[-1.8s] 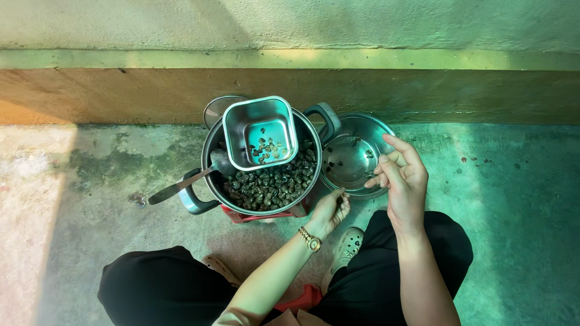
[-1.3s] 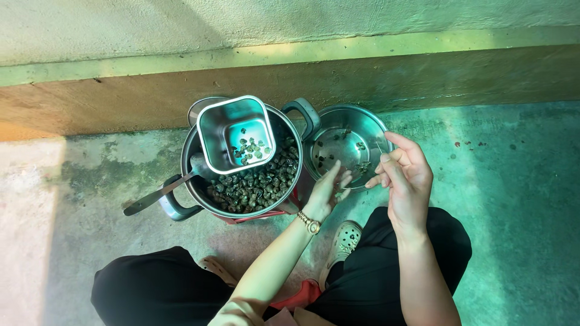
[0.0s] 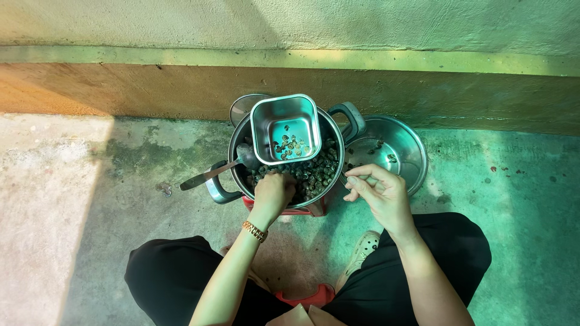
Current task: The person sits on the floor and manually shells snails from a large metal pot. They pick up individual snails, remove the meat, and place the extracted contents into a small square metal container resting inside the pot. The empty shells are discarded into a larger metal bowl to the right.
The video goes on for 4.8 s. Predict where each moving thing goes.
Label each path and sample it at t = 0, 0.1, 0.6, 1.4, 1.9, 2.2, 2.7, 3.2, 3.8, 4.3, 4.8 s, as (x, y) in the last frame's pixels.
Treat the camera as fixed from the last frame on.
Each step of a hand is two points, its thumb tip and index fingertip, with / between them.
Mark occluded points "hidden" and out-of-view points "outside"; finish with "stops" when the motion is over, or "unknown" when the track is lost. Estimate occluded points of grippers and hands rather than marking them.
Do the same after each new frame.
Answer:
thin metal pick: (343, 181) (336, 184) (333, 181) (330, 181) (311, 188) (304, 188) (305, 188) (300, 184) (298, 183) (301, 181) (305, 180)
small dark snail: hidden hidden hidden (299, 187) (294, 179) (295, 177) (300, 184) (292, 182) (282, 180) stops
left hand: (290, 187)/(293, 183) (289, 187)/(291, 180) (291, 193)/(281, 188) (299, 193)/(293, 190) (290, 184)/(296, 169) (290, 184)/(291, 169) (295, 188)/(295, 177) (286, 180)/(288, 185) (275, 174)/(286, 191) (274, 174)/(285, 182) (271, 176)/(277, 172)
right hand: (350, 178)/(344, 173) (341, 184)/(335, 179) (338, 183)/(333, 177) (336, 182)/(331, 177) (320, 195)/(316, 190) (314, 195)/(310, 191) (311, 192)/(308, 189) (308, 186)/(303, 184) (307, 188)/(302, 185) (310, 186)/(304, 184) (312, 184)/(307, 182)

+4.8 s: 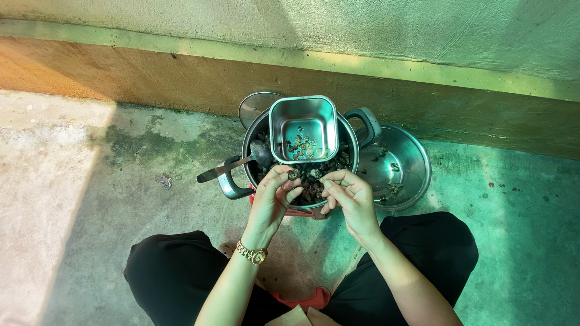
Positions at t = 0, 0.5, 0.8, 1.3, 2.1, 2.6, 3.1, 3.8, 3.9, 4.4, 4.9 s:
thin metal pick: (320, 179) (328, 153) (336, 157) (315, 184) (313, 182) (312, 179) (313, 181) (314, 181) (313, 181) (327, 156) (336, 159)
small dark snail: hidden hidden hidden (301, 173) (308, 178) (296, 174) (297, 175) (308, 178) (308, 178) (278, 178) hidden
left hand: (285, 173)/(291, 170) (291, 188)/(290, 187) (298, 191)/(293, 188) (296, 175)/(301, 171) (304, 182)/(308, 173) (291, 170)/(300, 193) (294, 172)/(307, 180) (304, 179)/(309, 178) (304, 181)/(308, 181) (279, 171)/(288, 177) (305, 182)/(303, 181)
right hand: (327, 184)/(322, 181) (329, 158)/(323, 137) (338, 162)/(332, 147) (323, 191)/(319, 189) (319, 185)/(316, 182) (318, 184)/(313, 181) (321, 183)/(316, 182) (325, 182)/(318, 183) (324, 182)/(318, 183) (332, 158)/(322, 145) (340, 165)/(333, 150)

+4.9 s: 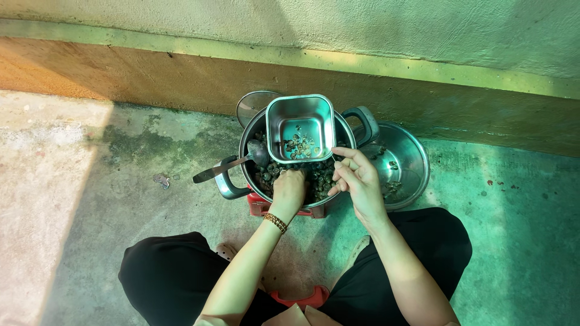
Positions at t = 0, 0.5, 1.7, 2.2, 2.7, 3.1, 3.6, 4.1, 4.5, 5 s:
thin metal pick: (333, 158) (312, 186) (308, 184) (306, 184) (316, 175) (325, 158) (328, 166) (310, 181) stops
small dark snail: hidden (304, 180) (302, 180) (291, 179) (284, 178) (288, 176) hidden hidden hidden hidden
left hand: (302, 182)/(300, 181) (300, 186)/(302, 175) (297, 185)/(299, 176) (285, 175)/(294, 190) (280, 173)/(291, 183) (285, 172)/(290, 176) (293, 187)/(296, 179) (299, 181)/(303, 176) (304, 181)/(302, 172) (287, 168)/(298, 186)
right hand: (336, 164)/(330, 150) (321, 192)/(319, 188) (314, 187)/(310, 184) (315, 189)/(309, 186) (323, 180)/(316, 177) (326, 164)/(321, 142) (335, 176)/(330, 158) (318, 184)/(317, 182) (316, 183)/(316, 179) (315, 184)/(311, 180)

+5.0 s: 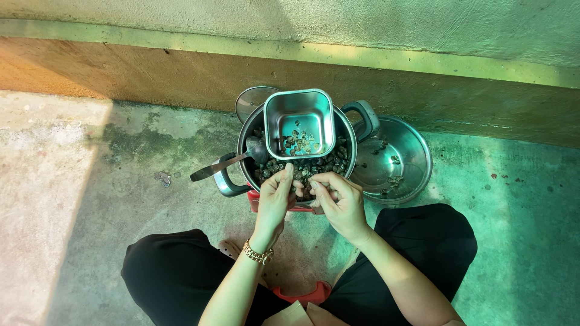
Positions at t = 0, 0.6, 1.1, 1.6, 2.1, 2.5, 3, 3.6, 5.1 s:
thin metal pick: (308, 179) (309, 178) (322, 160) (420, 141) (468, 163) (455, 157) (411, 157) (320, 187) (312, 185)
small dark snail: (293, 171) (290, 171) (285, 174) (358, 201) hidden hidden hidden hidden hidden
left hand: (287, 168)/(299, 186) (286, 167)/(295, 186) (281, 167)/(292, 175) (354, 191)/(368, 194) (366, 160)/(373, 161) (395, 202)/(403, 199) (304, 175)/(315, 169) (308, 192)/(306, 179) (294, 181)/(304, 186)
right hand: (316, 184)/(311, 180) (316, 185)/(311, 179) (327, 167)/(319, 157) (421, 149)/(420, 130) (469, 173)/(469, 153) (457, 167)/(457, 147) (412, 165)/(407, 149) (331, 193)/(329, 189) (319, 189)/(317, 187)

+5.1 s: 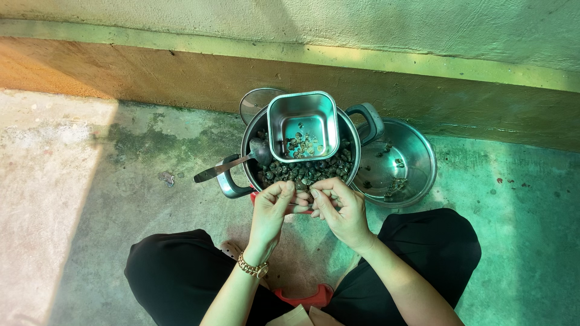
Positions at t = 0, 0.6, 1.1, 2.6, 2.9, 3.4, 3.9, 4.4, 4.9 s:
thin metal pick: (308, 188) (312, 187) (313, 184) (328, 149) (343, 152) (320, 186) (317, 186) stops
small dark snail: (296, 186) (288, 183) (286, 181) hidden hidden hidden hidden hidden hidden
small dark snail: hidden hidden hidden hidden hidden (310, 182) (306, 180) (305, 181) (294, 179)
left hand: (290, 184)/(300, 189) (282, 180)/(295, 189) (278, 182)/(286, 176) (305, 188)/(304, 180) (321, 181)/(319, 179) (305, 187)/(308, 178) (302, 186)/(303, 176) (300, 184)/(305, 180) (291, 176)/(300, 193)
right hand: (315, 192)/(312, 190) (318, 192)/(316, 191) (319, 189)/(315, 188) (332, 156)/(332, 132) (346, 161)/(345, 144) (330, 192)/(328, 187) (325, 191)/(322, 188) stops

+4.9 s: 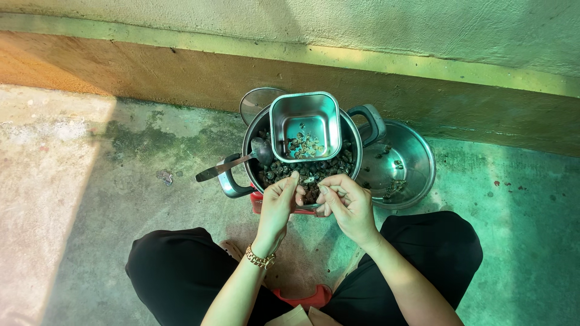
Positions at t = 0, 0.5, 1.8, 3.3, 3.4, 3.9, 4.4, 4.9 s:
thin metal pick: (316, 184) (319, 183) (345, 163) (318, 186) (319, 183) stops
small dark snail: hidden hidden hidden (308, 179) (309, 178) (307, 177) (297, 175) (300, 173)
left hand: (294, 175)/(302, 193) (295, 175)/(302, 190) (321, 188)/(315, 178) (304, 184)/(308, 176) (305, 185)/(307, 175) (302, 181)/(307, 177) (294, 173)/(301, 192) (294, 175)/(303, 174)
right hand: (324, 190)/(321, 187) (327, 187)/(322, 185) (352, 171)/(348, 155) (328, 191)/(323, 189) (328, 189)/(323, 185) stops

